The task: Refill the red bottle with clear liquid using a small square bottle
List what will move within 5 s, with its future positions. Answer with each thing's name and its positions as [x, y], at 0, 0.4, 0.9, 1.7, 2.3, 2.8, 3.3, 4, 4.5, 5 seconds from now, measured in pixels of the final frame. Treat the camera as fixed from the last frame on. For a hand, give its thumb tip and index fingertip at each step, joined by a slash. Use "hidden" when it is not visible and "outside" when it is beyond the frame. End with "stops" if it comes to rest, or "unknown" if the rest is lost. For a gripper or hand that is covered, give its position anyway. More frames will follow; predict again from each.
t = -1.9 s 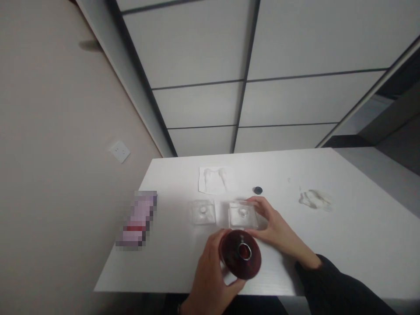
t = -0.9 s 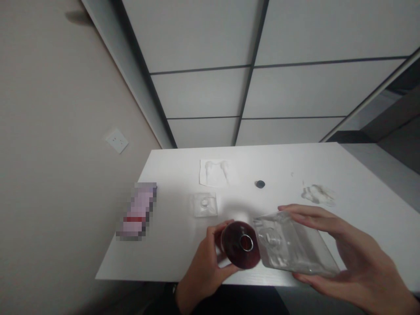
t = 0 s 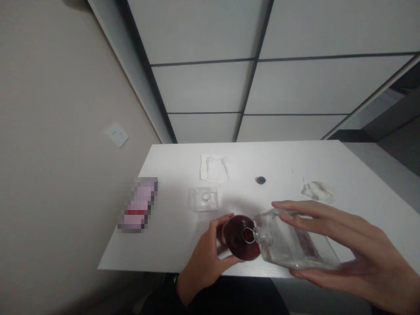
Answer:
right hand: [289, 264]/[279, 219] [291, 266]/[277, 216] [294, 268]/[278, 218] [298, 269]/[276, 219] [298, 266]/[274, 222] [295, 262]/[272, 219] [292, 260]/[269, 218] [291, 260]/[266, 219] [290, 261]/[264, 222] [292, 264]/[263, 222]

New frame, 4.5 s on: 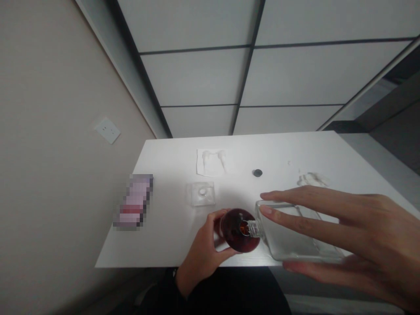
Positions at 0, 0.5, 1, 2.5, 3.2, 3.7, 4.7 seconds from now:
dark red round bottle: [238, 230] [238, 230] [238, 230] [238, 230] [234, 229] [231, 226] [230, 227]
clear square bottle: [300, 234] [300, 234] [299, 234] [295, 238] [279, 235] [269, 234] [257, 230]
right hand: [287, 251]/[260, 215] [288, 255]/[260, 215] [291, 248]/[260, 214] [285, 242]/[257, 219] [274, 240]/[253, 226] [259, 244]/[247, 220] [257, 246]/[245, 227]

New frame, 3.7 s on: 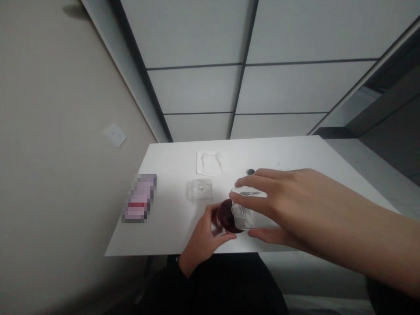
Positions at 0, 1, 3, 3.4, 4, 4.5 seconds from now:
clear square bottle: [253, 211] [244, 209] hidden hidden [269, 212] [268, 214]
right hand: [245, 220]/[236, 202] [244, 221]/[235, 207] [229, 210]/[236, 212] [234, 216]/[235, 212] [254, 225]/[243, 196] [266, 224]/[274, 194]

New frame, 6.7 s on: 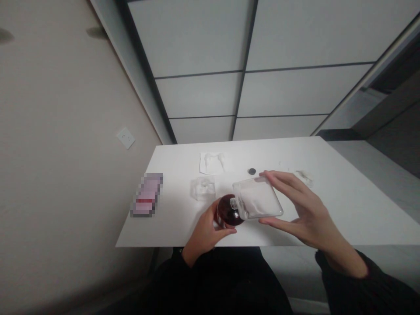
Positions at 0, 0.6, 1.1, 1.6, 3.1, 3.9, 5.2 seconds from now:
clear square bottle: [257, 199] [252, 196] [247, 195] [242, 197] [258, 196] [230, 181] [226, 185]
clear square bottle: [204, 189] [204, 189] [204, 189] [204, 189] [204, 189] [203, 186] [191, 196]
left hand: [236, 232]/[227, 199] [237, 231]/[228, 201] [238, 230]/[229, 204] [239, 230]/[230, 208] [238, 233]/[229, 201] [206, 199]/[198, 172] [197, 207]/[186, 188]
right hand: [259, 213]/[265, 174] [257, 213]/[241, 171] [248, 208]/[222, 175] [243, 208]/[216, 177] [260, 213]/[257, 170] [233, 190]/[233, 172] [224, 239]/[240, 202]

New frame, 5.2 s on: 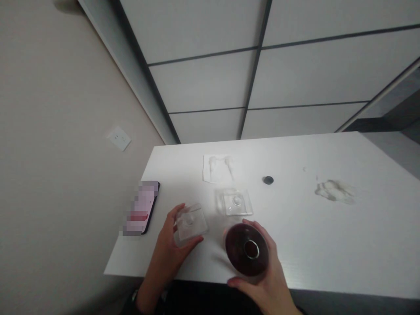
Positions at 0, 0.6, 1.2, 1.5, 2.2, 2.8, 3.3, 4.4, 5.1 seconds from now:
dark red round bottle: [247, 251] [314, 270] [296, 270] [298, 269] [299, 269] [299, 268] [299, 266] stops
clear square bottle: [191, 224] [238, 255] [243, 252] stops
left hand: [199, 231]/[186, 204] [237, 267]/[229, 227] [248, 273]/[236, 229] [250, 274]/[237, 229] [250, 277]/[237, 228] stops
right hand: [235, 288]/[257, 228] [291, 275]/[312, 241] [297, 287]/[291, 247] [298, 283]/[288, 240] [307, 278]/[288, 236] [311, 281]/[291, 241] [312, 281]/[291, 241] [319, 281]/[297, 240] [316, 279]/[293, 239]

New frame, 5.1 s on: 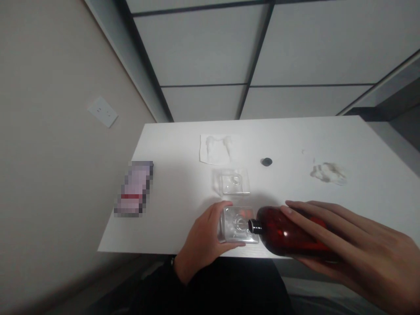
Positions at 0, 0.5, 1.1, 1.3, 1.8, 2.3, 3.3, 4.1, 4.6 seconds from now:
right hand: [306, 246]/[290, 211] [307, 248]/[291, 212] [315, 248]/[296, 213] [316, 246]/[296, 212] [317, 246]/[297, 213] [315, 245]/[294, 214] [319, 241]/[294, 215] [322, 241]/[294, 217] [324, 249]/[294, 217]

